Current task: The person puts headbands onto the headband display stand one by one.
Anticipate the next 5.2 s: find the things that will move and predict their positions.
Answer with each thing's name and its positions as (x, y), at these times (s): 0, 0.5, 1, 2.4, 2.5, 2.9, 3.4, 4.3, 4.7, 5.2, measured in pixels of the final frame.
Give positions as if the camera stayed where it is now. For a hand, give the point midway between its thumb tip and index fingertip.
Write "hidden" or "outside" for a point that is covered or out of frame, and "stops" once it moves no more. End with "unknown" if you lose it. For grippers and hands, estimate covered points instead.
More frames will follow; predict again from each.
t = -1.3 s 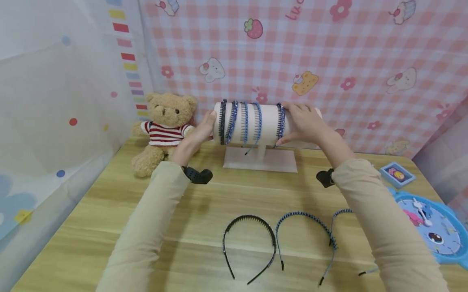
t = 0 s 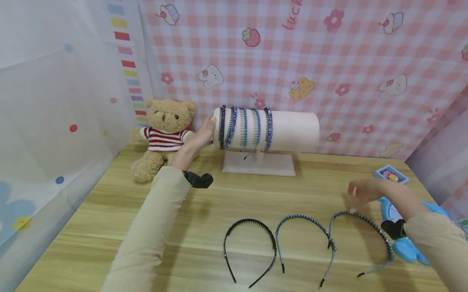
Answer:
blue beaded headband: (366, 220) (367, 190) (367, 172) (319, 131) (320, 132) (306, 131) (286, 129) stops
blue beaded headband: (306, 218) (306, 218) (306, 218) (306, 218) (306, 218) (306, 218) (306, 218) (306, 218) (306, 218) (326, 193)

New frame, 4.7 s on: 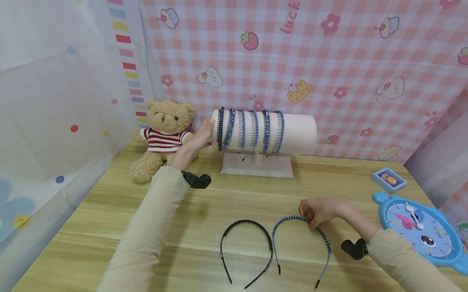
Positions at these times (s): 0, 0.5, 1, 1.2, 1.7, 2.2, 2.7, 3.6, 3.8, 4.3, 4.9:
blue beaded headband: (303, 219) (323, 195) (335, 163) (339, 151) (315, 135) (310, 132) (297, 132) stops
black toothed headband with blue stones: (248, 223) (248, 223) (248, 223) (248, 223) (248, 223) (248, 223) (248, 223) (248, 223) (248, 223) (271, 208) (323, 173)
right hand: (301, 217) (319, 192) unknown

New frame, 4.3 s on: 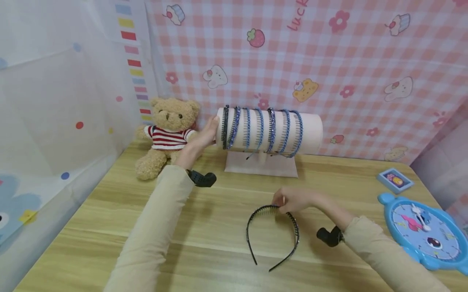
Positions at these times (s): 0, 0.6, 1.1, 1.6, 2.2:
black toothed headband with blue stones: (275, 208) (329, 173) (327, 149) (315, 132) (316, 132)
right hand: (274, 206) (318, 168) (321, 138) (310, 121) (308, 131)

